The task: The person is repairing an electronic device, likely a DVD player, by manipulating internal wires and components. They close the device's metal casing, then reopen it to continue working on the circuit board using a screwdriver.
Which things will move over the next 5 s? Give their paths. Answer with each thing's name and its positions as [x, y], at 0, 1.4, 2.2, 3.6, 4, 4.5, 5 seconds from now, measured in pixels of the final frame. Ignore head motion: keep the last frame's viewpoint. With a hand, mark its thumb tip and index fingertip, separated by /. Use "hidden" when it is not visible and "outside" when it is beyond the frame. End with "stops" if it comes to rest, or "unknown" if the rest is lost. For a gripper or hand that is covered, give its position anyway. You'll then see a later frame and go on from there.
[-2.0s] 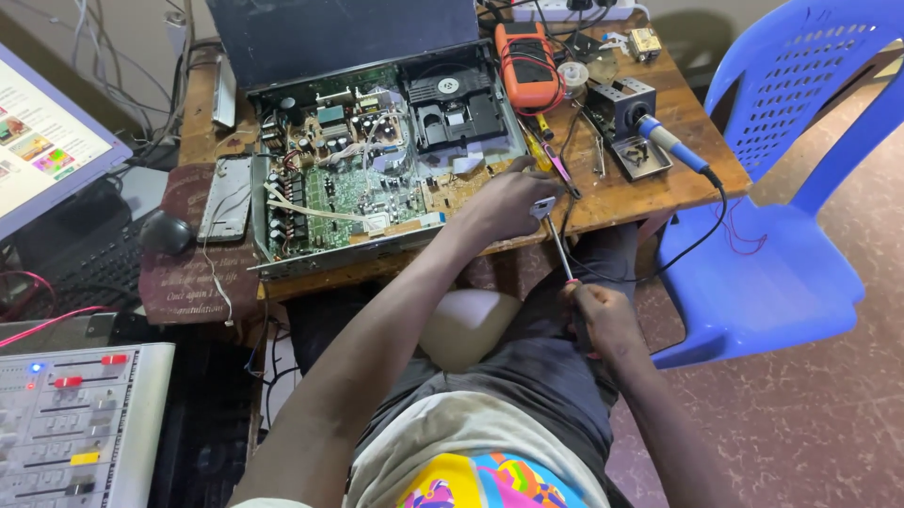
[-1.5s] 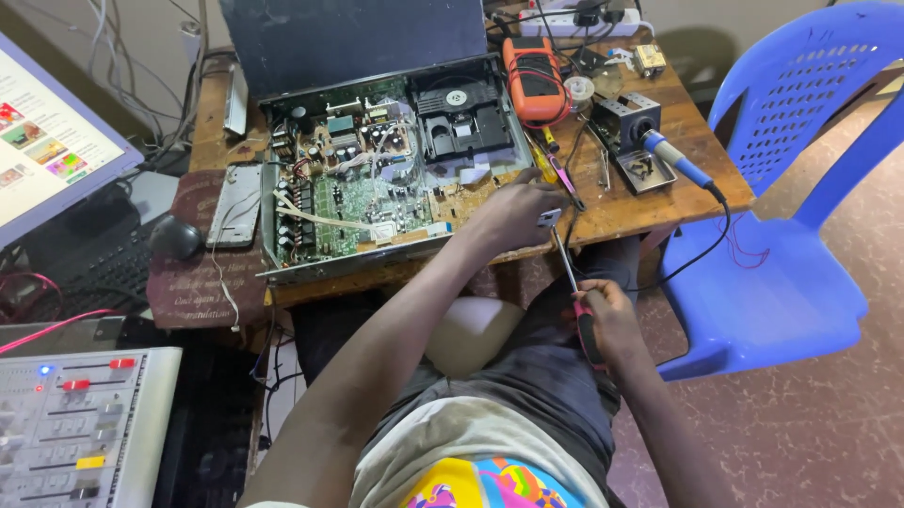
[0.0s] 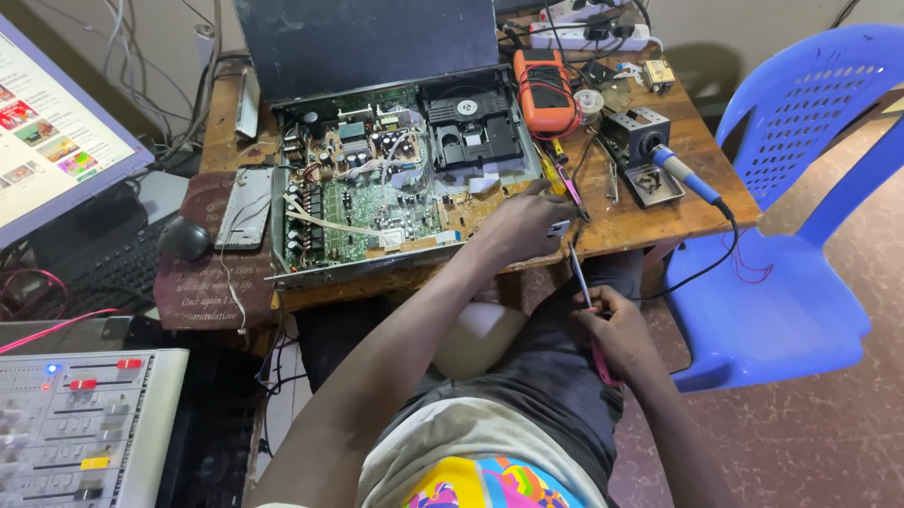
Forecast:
red-handled screwdriver: [590, 310] [582, 237] [621, 214] [357, 375] [320, 367] [310, 367] [311, 367]
left hand: [554, 240]/[568, 221] [545, 237]/[567, 216] [547, 235]/[574, 215] [328, 308]/[333, 309] [294, 303]/[291, 298] stops
right hand: [577, 313]/[577, 300] [560, 233]/[573, 235] [608, 215]/[619, 215] [329, 383]/[326, 374] [297, 373]/[299, 365] [288, 368]/[294, 361] [296, 366]/[301, 359]

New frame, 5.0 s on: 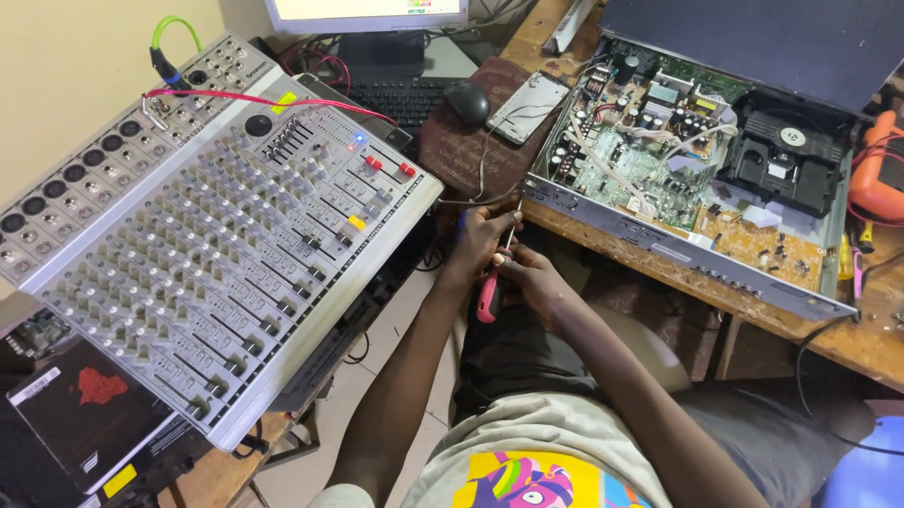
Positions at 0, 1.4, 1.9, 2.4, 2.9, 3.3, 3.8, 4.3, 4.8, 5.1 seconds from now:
red-handled screwdriver: [499, 268] [512, 269] [502, 258] [503, 255] [508, 258] [507, 258] [516, 260] [534, 259] stops
left hand: [526, 208]/[524, 207] [530, 210]/[524, 206] [522, 204]/[525, 206] [530, 207]/[526, 213] [527, 204]/[527, 212] [522, 209]/[526, 212] [524, 199]/[524, 199] [523, 189]/[526, 185] [516, 188]/[524, 183] [515, 196]/[525, 179]
right hand: [492, 259]/[491, 257] [491, 257]/[508, 256] [507, 269]/[497, 265] [503, 254]/[504, 265] [493, 267]/[504, 271] [504, 264]/[498, 266] [505, 261]/[506, 266] [520, 251]/[515, 252] [511, 259]/[518, 250] [521, 247]/[519, 244]

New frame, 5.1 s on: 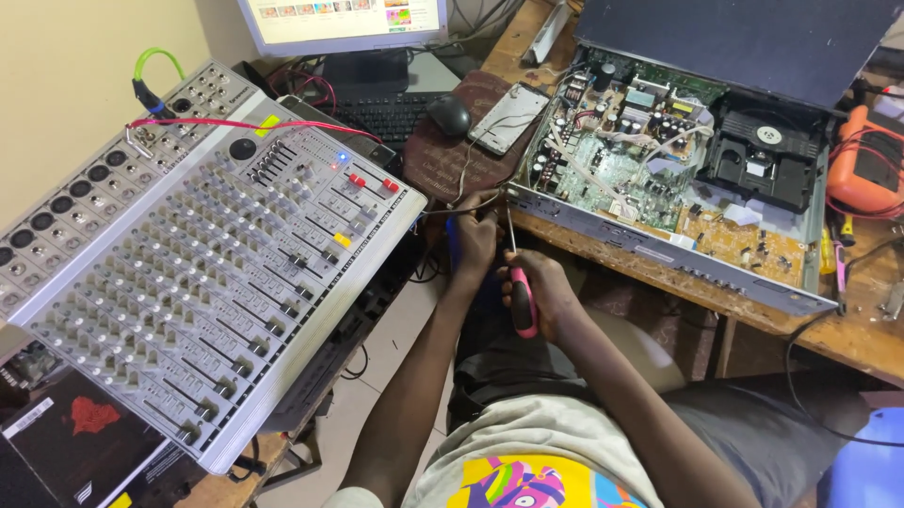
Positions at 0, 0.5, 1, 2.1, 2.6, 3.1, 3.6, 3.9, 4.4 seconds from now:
red-handled screwdriver: [517, 270] [526, 263] [531, 264] [518, 224] [672, 301] [900, 330] [898, 333] [887, 329] [830, 316]
left hand: [498, 207]/[507, 191] [500, 207]/[506, 191] [503, 207]/[504, 189] [497, 211]/[512, 211] [511, 210]/[503, 195] [516, 206]/[502, 198] [517, 206]/[502, 196] [518, 204]/[505, 195] [511, 211]/[502, 201]
right hand: [506, 258]/[506, 254] [500, 262]/[514, 251] [504, 263]/[519, 251] [513, 227]/[521, 213] [664, 278]/[674, 282] [878, 329]/[890, 332] [876, 331]/[876, 328] [852, 317]/[863, 309] [804, 308]/[810, 299]

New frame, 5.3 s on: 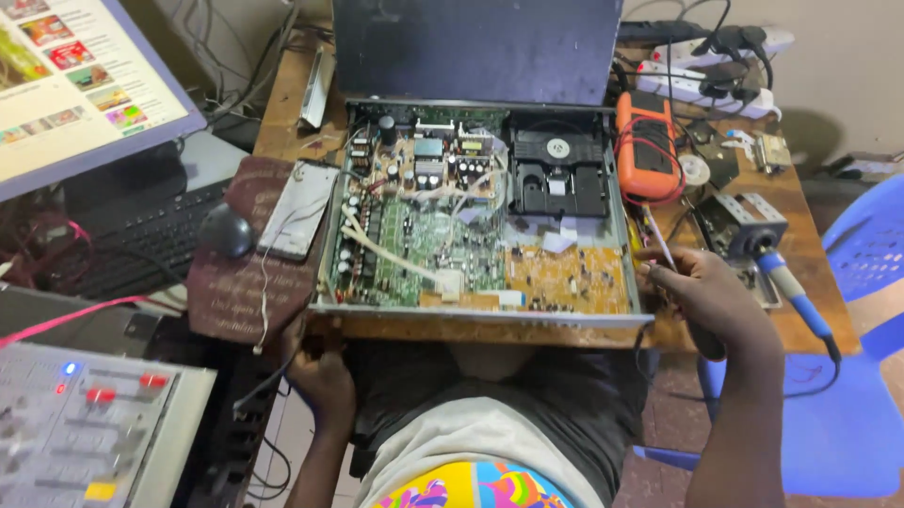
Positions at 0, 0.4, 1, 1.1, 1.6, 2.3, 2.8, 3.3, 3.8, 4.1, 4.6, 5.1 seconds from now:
red-handled screwdriver: [675, 271] [649, 220] [652, 217] [649, 218] [636, 222] [654, 255] [653, 261] [650, 255] [649, 249] [636, 264] hidden hidden
dark power cord with stripped ends: [268, 380] [267, 369] [258, 370] [250, 367] [241, 357] hidden hidden [155, 342] stops
thin twisted white wire: [264, 264] [264, 264] [264, 264] [264, 264] [264, 264] [264, 264] [264, 264] hidden hidden hidden hidden [274, 244]
left hand: [334, 320]/[314, 310] [334, 315]/[312, 307] [315, 329]/[302, 317] [302, 329]/[301, 320] [277, 325]/[310, 327] [331, 197]/[330, 181] [321, 162]/[331, 146] [311, 191]/[326, 152] [324, 193]/[326, 170] [317, 200]/[327, 169] [316, 192]/[323, 185] [320, 237]/[323, 212]
right hand: [642, 269]/[636, 263] [624, 223]/[622, 219] [650, 226]/[639, 221] [648, 226]/[638, 217] [634, 225]/[642, 215] [643, 234]/[641, 226] [646, 244]/[648, 235] [646, 242]/[647, 221] [648, 233]/[645, 219] [548, 170]/[547, 140] [335, 156]/[328, 164] [336, 156]/[321, 155]

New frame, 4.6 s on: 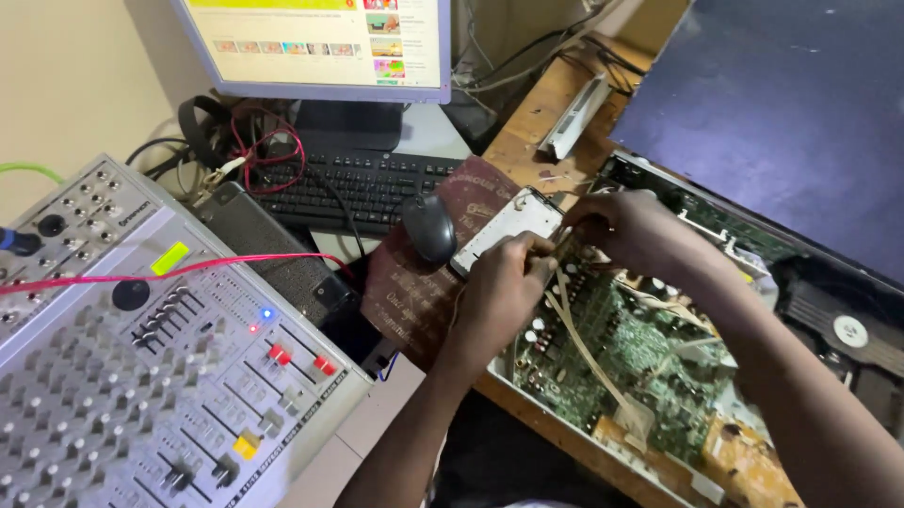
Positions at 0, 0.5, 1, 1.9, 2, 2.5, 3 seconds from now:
thin twisted white wire: hidden [463, 270] [457, 273] [457, 272] [453, 274] [446, 280] [449, 281]
left hand: [550, 265]/[555, 256] [526, 312]/[537, 279] [520, 316]/[538, 274] [481, 343]/[496, 320] [476, 349]/[494, 322] [476, 375]/[493, 336] [478, 370]/[489, 346]
right hand: [579, 225]/[564, 226] [578, 224]/[561, 214] [573, 228]/[558, 222] [570, 232]/[549, 212] [569, 233]/[548, 215] [561, 271]/[533, 248] [541, 288]/[522, 274]

